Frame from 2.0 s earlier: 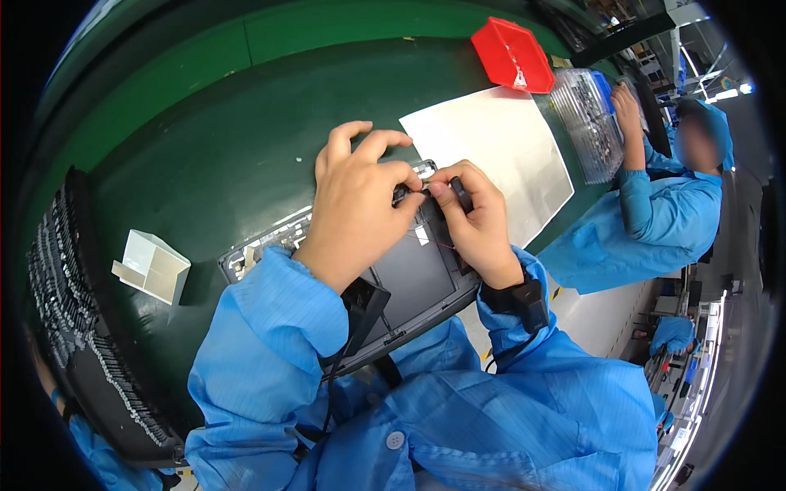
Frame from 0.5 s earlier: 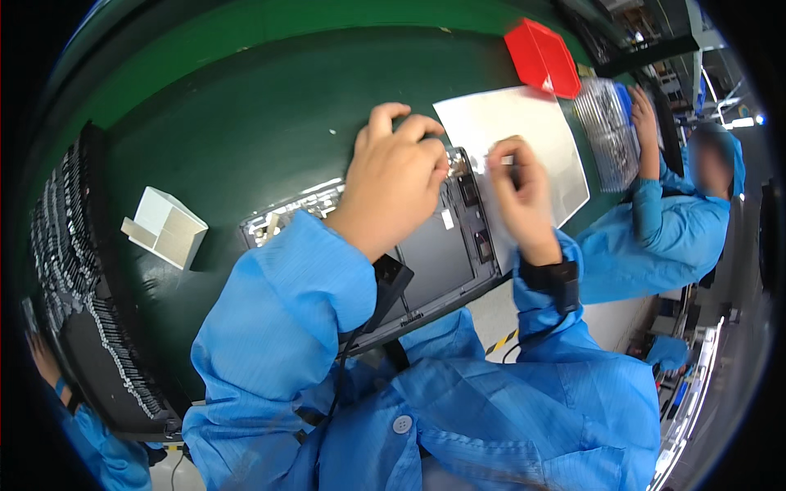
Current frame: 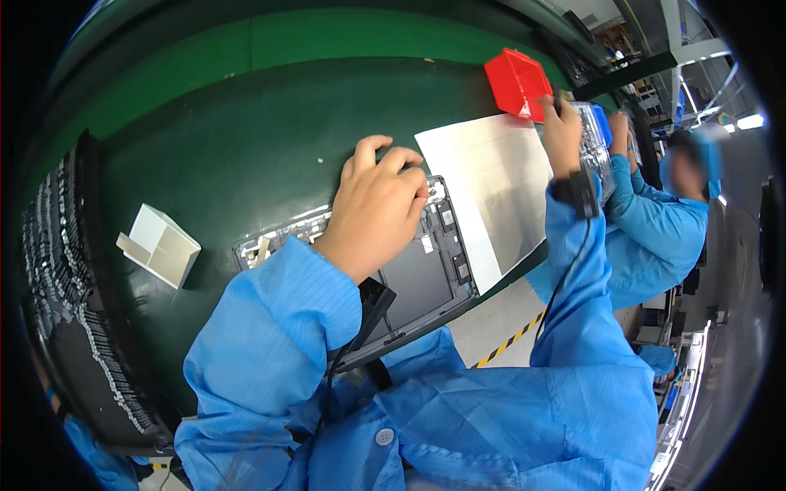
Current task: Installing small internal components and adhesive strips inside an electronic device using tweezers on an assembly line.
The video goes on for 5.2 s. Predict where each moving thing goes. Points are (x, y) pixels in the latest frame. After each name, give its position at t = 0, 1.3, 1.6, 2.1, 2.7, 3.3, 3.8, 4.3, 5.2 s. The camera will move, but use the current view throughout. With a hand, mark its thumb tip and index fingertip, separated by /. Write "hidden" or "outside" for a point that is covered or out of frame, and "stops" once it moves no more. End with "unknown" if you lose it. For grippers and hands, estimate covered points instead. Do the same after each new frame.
black tweezers: (559, 106) (446, 249) (446, 247) (467, 254) (448, 253) (486, 213) (465, 230) (463, 230) (465, 217)
open gray tablet chassis: (362, 270) (365, 272) (363, 268) (362, 269) (362, 269) (362, 269) (364, 263) (368, 260) (374, 256)
left hand: (414, 198)/(411, 196) (391, 188)/(412, 155) (395, 187)/(412, 154) (389, 169)/(399, 149) (383, 170)/(395, 147) (388, 293)/(404, 239) (406, 291)/(406, 233) (393, 283)/(400, 236) (382, 269)/(397, 229)
right hand: (540, 96)/(537, 100) (436, 225)/(434, 212) (444, 227)/(432, 211) (460, 251)/(436, 205) (447, 248)/(422, 208) (478, 214)/(464, 199) (452, 240)/(447, 210) (450, 241)/(443, 215) (459, 234)/(462, 212)

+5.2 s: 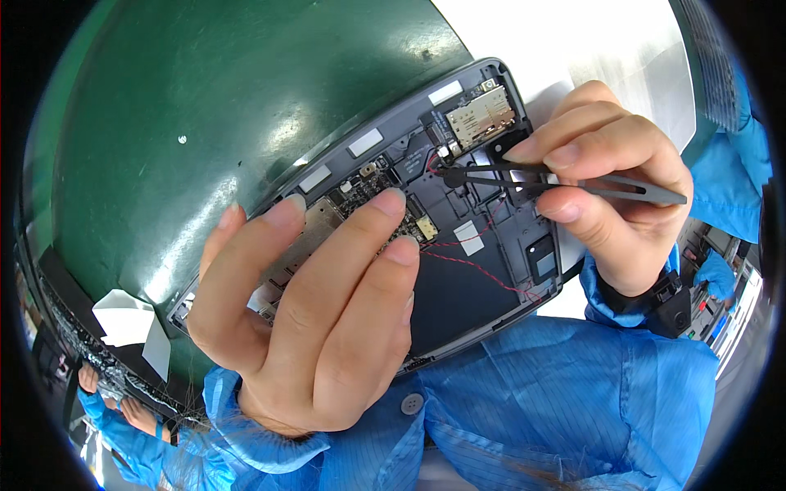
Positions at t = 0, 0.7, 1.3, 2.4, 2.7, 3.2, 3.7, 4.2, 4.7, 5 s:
black tweezers: (562, 182) (566, 163) (608, 182) (558, 210) (561, 198) (542, 86) (585, 19) (501, 159) (480, 160) (529, 162)
left hand: (379, 291)/(386, 242) (408, 295)/(368, 153) (452, 281)/(455, 184) (407, 289)/(411, 241) (405, 285)/(414, 232) (336, 238)/(291, 152) (339, 238)/(293, 147) (331, 249)/(293, 145) (349, 244)/(305, 144) (342, 232)/(328, 130)
right hand: (543, 221)/(555, 169) (551, 191)/(549, 142) (620, 214)/(620, 155) (532, 252)/(590, 210) (588, 209)/(604, 196) (448, 165)/(473, 81) (517, 15)/outside (537, 173)/(527, 138) (567, 212)/(516, 164) (547, 187)/(510, 151)

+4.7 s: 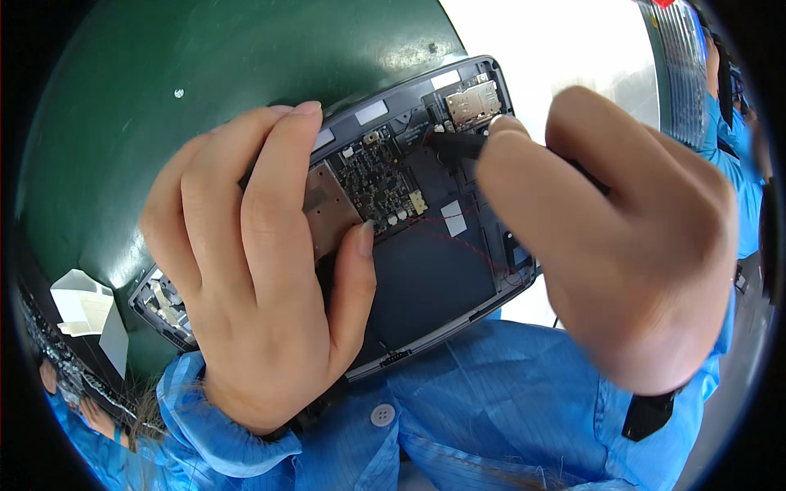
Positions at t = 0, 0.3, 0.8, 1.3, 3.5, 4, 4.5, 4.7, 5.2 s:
black tweezers: (473, 146) (519, 150) (535, 179) (494, 151) (339, 269) (350, 280) (414, 307) (547, 368) (283, 36)
open gray tablet chassis: (356, 227) (361, 224) (288, 276) (233, 238) hidden hidden hidden hidden hidden
left hand: (329, 227)/(305, 110) (325, 212)/(332, 98) (228, 352)/(159, 333) (243, 351)/(133, 349) unknown
right hand: (550, 200)/(509, 149) (532, 176)/(506, 135) (517, 172)/(508, 165) (457, 169)/(435, 104) (300, 292)/(293, 282) (310, 303)/(303, 292) (372, 302)/(357, 313) (592, 364)/(449, 366) outside/(267, 37)

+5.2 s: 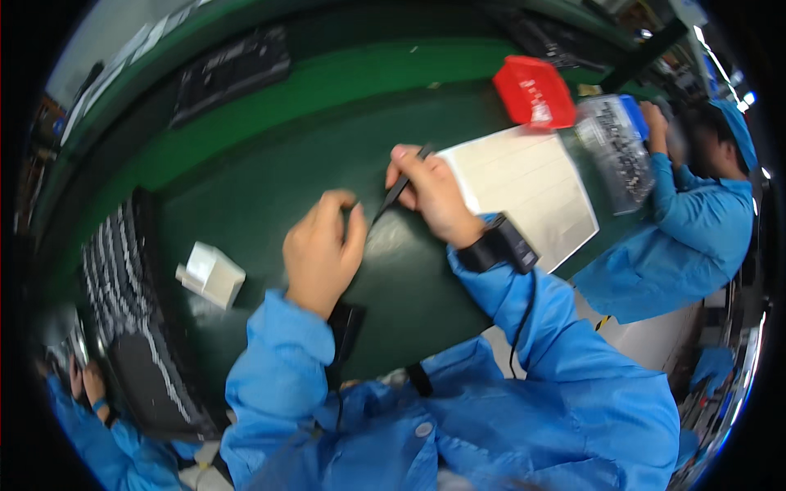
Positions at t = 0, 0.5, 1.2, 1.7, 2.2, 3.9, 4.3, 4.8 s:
black tweezers: (398, 187) (392, 185) (361, 199) (358, 210) (361, 197) (301, 280) (301, 270) (210, 221)
open gray tablet chassis: (528, 34) (528, 34) (528, 34) (514, 36) (523, 7) (338, 318) (353, 295) (353, 295)
small folded sheet of adhesive strips: (211, 275) (211, 275) (211, 275) (211, 275) (211, 275) (211, 275) (211, 275) (247, 280)
left hand: (352, 208)/(349, 204) (365, 215)/(358, 220) (359, 223)/(346, 229) (354, 233)/(344, 234) (356, 225)/(346, 226) (200, 273)/(193, 255) (185, 259)/(179, 244) (217, 259)/(218, 249)
right hand: (397, 145)/(390, 185) (386, 156)/(380, 186) (556, 47)/(553, 51) (530, 54)/(539, 61) (559, 16)/(553, 18) (310, 287)/(282, 266) (314, 267)/(283, 247) (209, 205)/(204, 220)

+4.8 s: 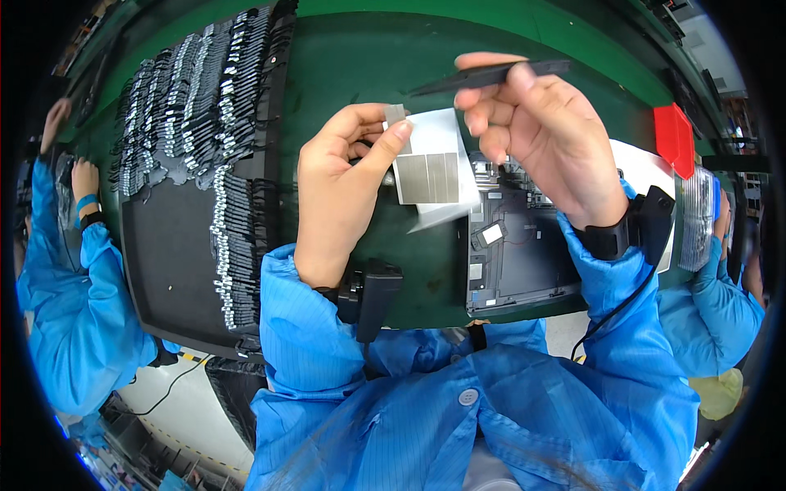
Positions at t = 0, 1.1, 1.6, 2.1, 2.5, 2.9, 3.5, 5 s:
black tweezers: (491, 76) (581, 105) (589, 145) (545, 144) (544, 148) (542, 159) (547, 181) (548, 182)
small folded sheet of adhesive strips: (430, 166) (380, 152) (385, 141) stops
gray adhesive strip: hidden (484, 147) (518, 207) (476, 184) stops
left hand: (404, 124)/(398, 114) (352, 117)/(328, 87) (483, 254)/(509, 242) (469, 218)/(484, 205) (467, 222)/(480, 210) (466, 217)/(478, 204) (468, 218)/(481, 206) (464, 215)/(468, 204)
right hand: (523, 62)/(464, 69) (575, 107)/(552, 83) (587, 151)/(569, 137) (512, 163)/(526, 129) (509, 168)/(524, 135) (506, 168)/(516, 138) (515, 184)/(524, 165) (511, 179)/(520, 171)

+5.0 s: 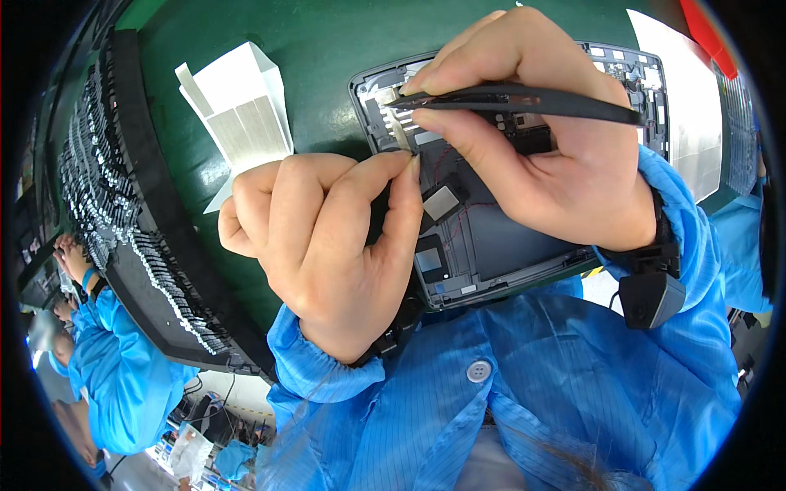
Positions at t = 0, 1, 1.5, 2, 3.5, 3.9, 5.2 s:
black tweezers: (516, 102) (507, 93) (532, 6) (750, 181) (668, 16) (669, 18) (611, 144)
gray adhesive strip: (397, 126) (400, 124) (411, 112) hidden hidden hidden hidden
left hand: (397, 173)/(390, 161) (475, 244)/(399, 160) (455, 227)/(393, 149) (455, 266)/(422, 168) (651, 121)/(647, 53) (653, 120)/(647, 52) (409, 272)/(410, 246)
right hand: (432, 113)/(444, 95) (446, 118)/(444, 86) (497, 29)/outside (759, 206)/(759, 177) (660, 19)/(660, 5) (662, 19)/(661, 5) (590, 152)/(630, 133)

